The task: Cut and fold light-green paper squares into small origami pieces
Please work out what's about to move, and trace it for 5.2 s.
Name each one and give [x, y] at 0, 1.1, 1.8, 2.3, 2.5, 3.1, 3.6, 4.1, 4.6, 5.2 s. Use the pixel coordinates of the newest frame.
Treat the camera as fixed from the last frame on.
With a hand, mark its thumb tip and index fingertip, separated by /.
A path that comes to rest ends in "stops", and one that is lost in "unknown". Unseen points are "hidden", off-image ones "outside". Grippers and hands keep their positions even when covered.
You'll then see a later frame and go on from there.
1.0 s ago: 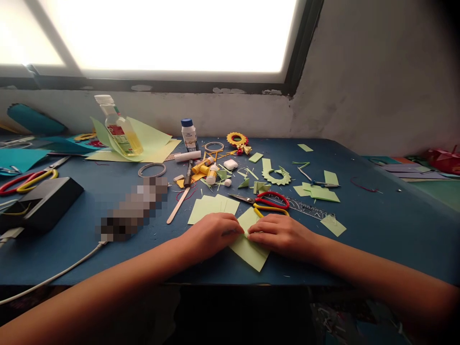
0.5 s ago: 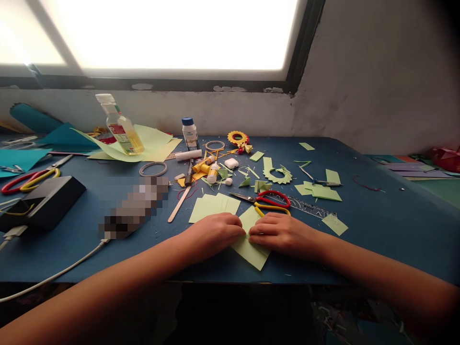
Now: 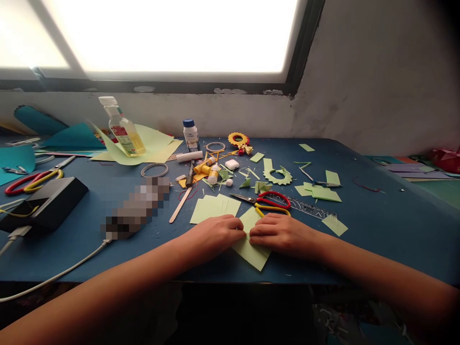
light-green origami paper square: [252, 250] [253, 251] [254, 240] [255, 239] [255, 238] [254, 237] [255, 238] [255, 238] [259, 235] [251, 236]
left hand: [238, 238]/[244, 240] [237, 244]/[241, 242] [249, 246]/[239, 250] [247, 263]/[254, 251] [246, 262]/[257, 249] [246, 261]/[255, 249] [245, 261]/[254, 250] [255, 279]/[251, 254] [250, 252]/[253, 249] [247, 228]/[249, 222]
right hand: [258, 240]/[251, 244] [268, 242]/[263, 247] [255, 236]/[252, 240] [262, 239]/[261, 242] [257, 233]/[261, 235] [257, 232]/[262, 233] [257, 232]/[261, 232] [268, 244]/[257, 246] [278, 238]/[271, 244] [260, 233]/[252, 215]

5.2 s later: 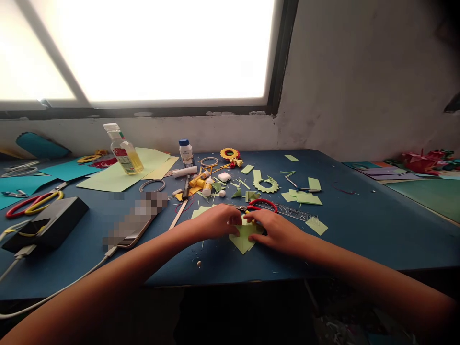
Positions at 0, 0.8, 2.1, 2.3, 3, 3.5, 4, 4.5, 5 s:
left hand: [239, 233]/[240, 228] [236, 231]/[232, 235] [236, 240]/[239, 239] [235, 242]/[239, 240] [240, 246]/[240, 247] [232, 256]/[243, 238] [234, 235]/[241, 233] [240, 235]/[239, 238] [238, 238]/[241, 239]
right hand: [251, 237]/[243, 221] [245, 231]/[241, 232] [250, 240]/[244, 238] [252, 242]/[245, 242] [263, 250]/[249, 243] [261, 251]/[249, 239] [246, 239]/[244, 234] [247, 236]/[247, 236] [252, 236]/[246, 238]

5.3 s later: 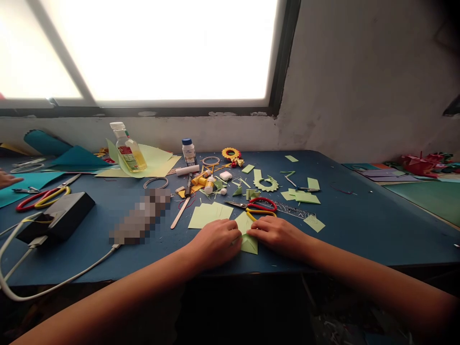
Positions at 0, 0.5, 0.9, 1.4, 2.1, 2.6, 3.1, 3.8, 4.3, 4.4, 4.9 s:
left hand: [241, 239]/[239, 241] [243, 234]/[242, 235] [246, 240]/[246, 241] [243, 250]/[246, 249] [245, 256]/[249, 250] [243, 233]/[245, 239] [241, 236]/[244, 240] [242, 244]/[246, 242] [240, 249]/[244, 249] stops
right hand: [256, 234]/[248, 235] [255, 235]/[249, 234] [257, 236]/[252, 236] [260, 239]/[254, 241] [270, 236]/[261, 237] [257, 233]/[254, 234] [257, 226]/[253, 232] [261, 231]/[254, 233] stops

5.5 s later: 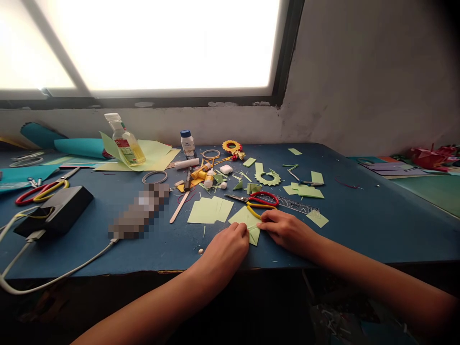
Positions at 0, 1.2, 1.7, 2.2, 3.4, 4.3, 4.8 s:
light-green origami paper square: [253, 235] [253, 236] [252, 235] [250, 190] stops
left hand: [243, 242]/[248, 241] [234, 244]/[245, 237] [243, 231]/[249, 231] [256, 201]/[254, 200] [254, 204]/[253, 193] [254, 202]/[257, 194] [257, 202]/[254, 195]
right hand: [266, 226]/[257, 230] [270, 229]/[258, 229] [258, 228]/[255, 229] [254, 198]/[256, 181] [261, 204]/[256, 191] stops

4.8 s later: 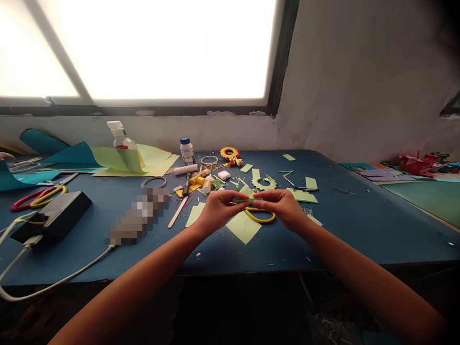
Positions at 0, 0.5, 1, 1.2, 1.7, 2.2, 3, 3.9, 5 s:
light-green origami paper square: [248, 195] [249, 195] [249, 195] [247, 196] [247, 196] [248, 196] [246, 197] [245, 199] [237, 225]
left hand: [253, 206]/[251, 199] [251, 205]/[251, 199] [253, 204]/[250, 198] [252, 204]/[241, 191] [251, 206]/[251, 198] [252, 206]/[253, 198] [252, 208]/[251, 203] [251, 211]/[249, 197] [232, 229]/[235, 234]
right hand: [255, 205]/[252, 196] [255, 205]/[252, 197] [255, 205]/[254, 197] [255, 204]/[265, 193] [255, 200]/[257, 193] [255, 204]/[255, 195] [254, 203]/[252, 194] [252, 201]/[247, 193] [246, 231]/[242, 235]

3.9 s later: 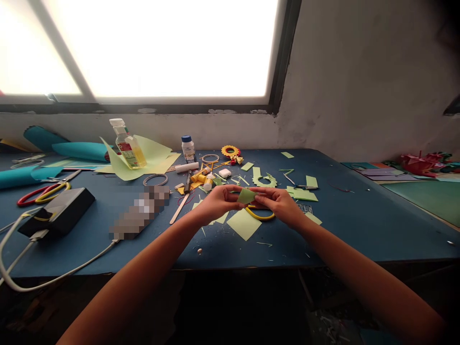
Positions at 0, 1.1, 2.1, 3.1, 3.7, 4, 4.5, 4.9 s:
light-green origami paper square: [246, 196] [238, 222] [236, 225] [244, 249] stops
left hand: [252, 208]/[249, 194] [232, 226]/[235, 231] [235, 232]/[226, 227] [233, 252]/[241, 256] [234, 257]/[237, 251] [234, 254]/[238, 249] stops
right hand: [253, 199]/[247, 190] [247, 228]/[242, 232] [240, 230]/[244, 224] [260, 249]/[249, 254] [248, 253]/[248, 245] [251, 253]/[249, 245] [251, 253]/[252, 246] [251, 249]/[253, 243]

